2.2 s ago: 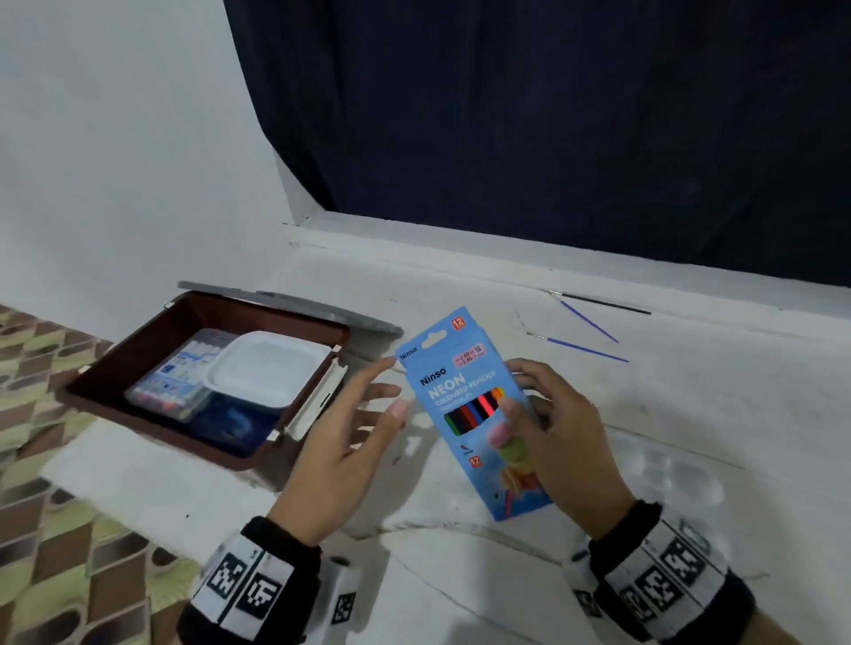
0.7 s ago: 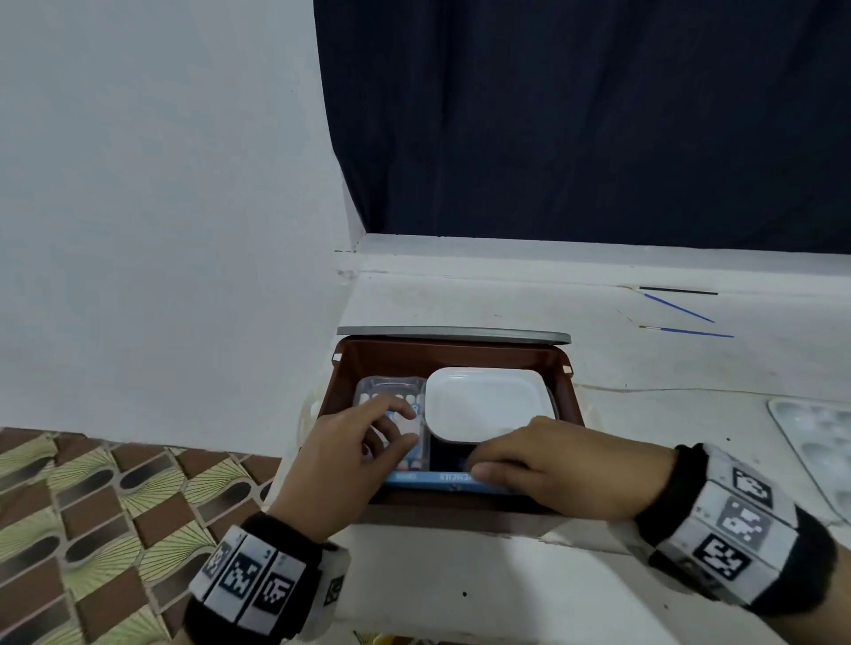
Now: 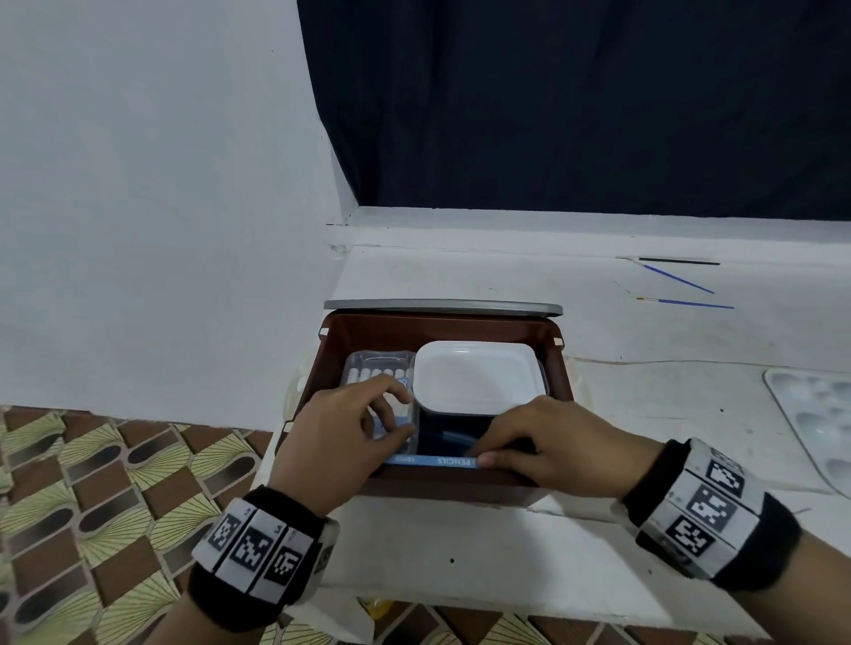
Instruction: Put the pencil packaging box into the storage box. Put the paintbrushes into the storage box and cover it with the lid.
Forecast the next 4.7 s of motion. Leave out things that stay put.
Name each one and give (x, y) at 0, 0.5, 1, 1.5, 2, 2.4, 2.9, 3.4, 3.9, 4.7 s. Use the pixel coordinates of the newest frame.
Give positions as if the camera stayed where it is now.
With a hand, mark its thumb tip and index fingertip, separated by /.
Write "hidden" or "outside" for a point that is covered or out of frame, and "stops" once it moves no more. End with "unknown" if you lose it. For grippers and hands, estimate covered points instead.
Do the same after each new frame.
blue colored pencil box: (436, 461) (487, 457) stops
bunch of paintbrushes: (679, 281) (679, 281) (679, 281) (679, 281) (679, 281) (679, 281) (679, 281) (676, 276) (672, 292) (702, 327)
left hand: (415, 431)/(410, 407) (452, 414)/(440, 407) (662, 356)/(651, 373) (765, 311)/(750, 309) (640, 264)/(622, 259) (630, 257)/(621, 258) (630, 252)/(627, 259) (629, 254)/(628, 258) (637, 293)/(626, 294) (669, 308)/(684, 317)
right hand: (475, 457)/(466, 456) (508, 427)/(509, 457) (745, 372)/(731, 360) (840, 326)/(838, 326) (749, 289)/(735, 279) (727, 289)/(714, 273) (728, 286)/(714, 272) (713, 304)/(697, 279) (713, 303)/(697, 303) (738, 326)/(730, 328)

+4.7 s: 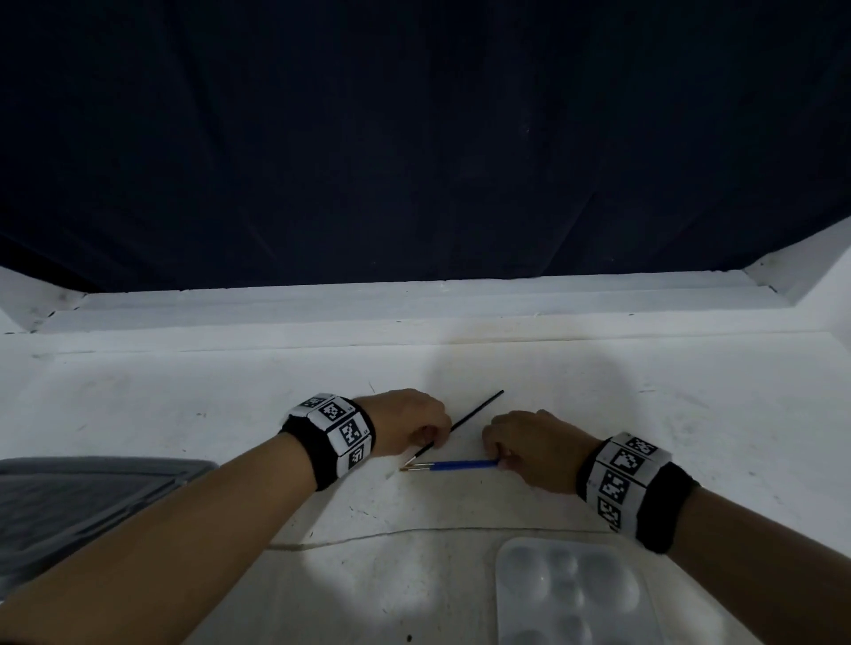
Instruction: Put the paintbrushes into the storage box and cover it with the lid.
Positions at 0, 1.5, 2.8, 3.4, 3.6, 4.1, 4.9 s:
bunch of paintbrushes: (459, 457) (447, 545) (300, 616) outside outside outside outside
left hand: (416, 433)/(438, 444) (435, 521)/(435, 526) (291, 594)/(369, 555) outside outside outside outside
right hand: (499, 456)/(493, 456) (456, 584)/(430, 570) (258, 625)/(194, 638) outside outside outside outside

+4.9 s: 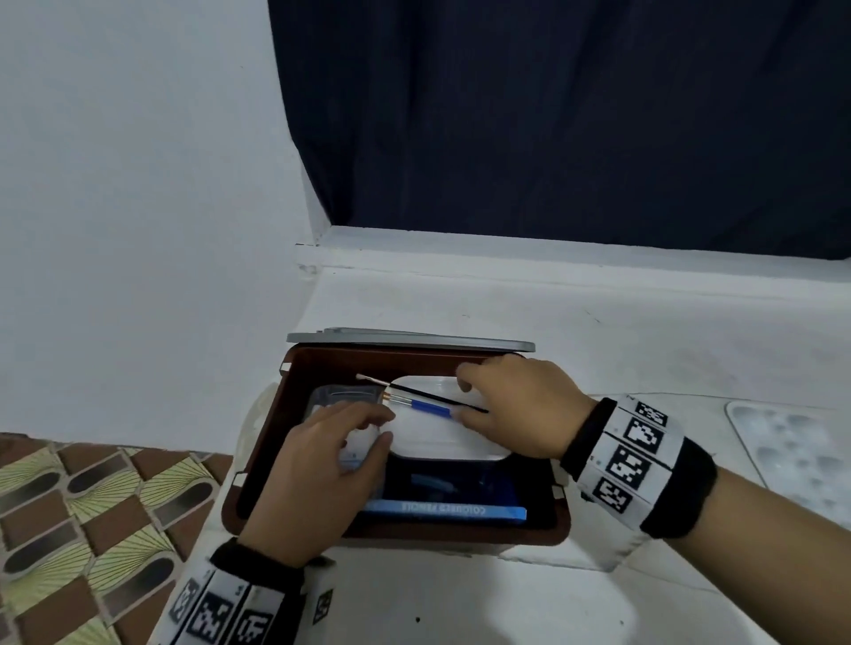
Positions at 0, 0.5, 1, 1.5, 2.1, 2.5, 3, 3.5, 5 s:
white paint palette: (795, 459) (795, 459) (707, 459) (651, 455) (648, 462) (684, 358) (473, 367) (410, 403) (431, 475)
gray plastic lid: (412, 340) (412, 340) (412, 340) (412, 340) (412, 340) (412, 340) (412, 340) (413, 338) (392, 381)
left hand: (390, 437)/(394, 420) (551, 464)/(535, 445) (561, 453)/(534, 440) (554, 451)/(530, 445) (554, 449)/(532, 445) (545, 432)/(539, 419) (320, 348)/(327, 349) (316, 349)/(316, 337) (288, 484)/(319, 453)
right hand: (450, 402)/(465, 389) (690, 456)/(706, 438) (706, 516)/(707, 459) (681, 517)/(665, 472) (726, 410)/(700, 414) (788, 356)/(779, 332) (543, 389)/(511, 358) (438, 428)/(410, 411) (500, 400)/(483, 399)

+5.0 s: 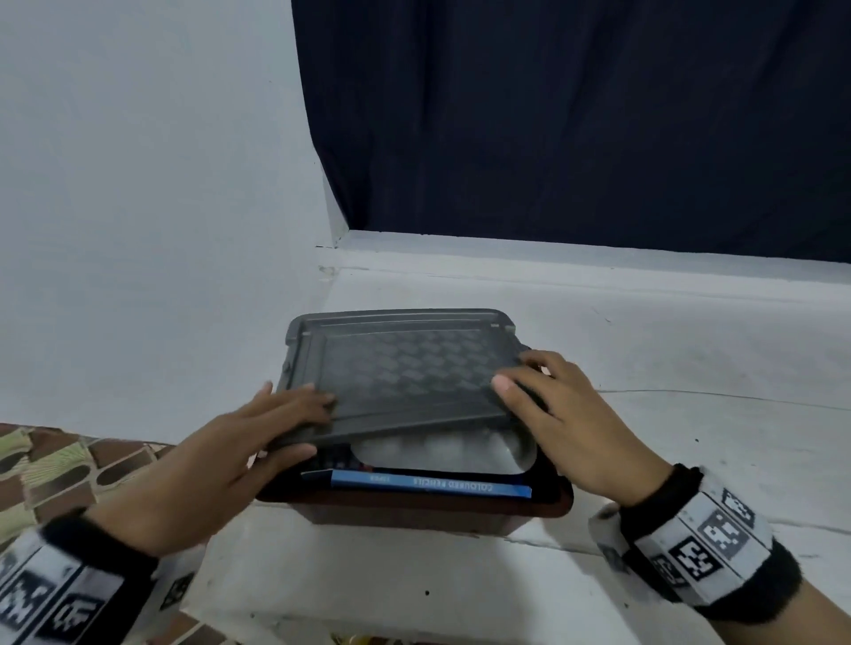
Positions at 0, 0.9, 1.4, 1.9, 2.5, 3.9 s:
gray plastic lid: (404, 372) (413, 418) (418, 422) (422, 423) (418, 416) (424, 270)
brown storage box: (415, 468) (415, 468) (415, 468) (415, 468) (413, 490) (417, 291)
left hand: (307, 447)/(335, 424) (279, 409)/(290, 385) (277, 408)/(278, 375) (300, 414)/(306, 367) (301, 377)/(307, 345) (349, 233)/(337, 222)
right hand: (503, 379)/(489, 382) (521, 415)/(522, 395) (539, 397)/(550, 376) (537, 392)/(534, 361) (526, 373)/(541, 329) (489, 234)/(490, 231)

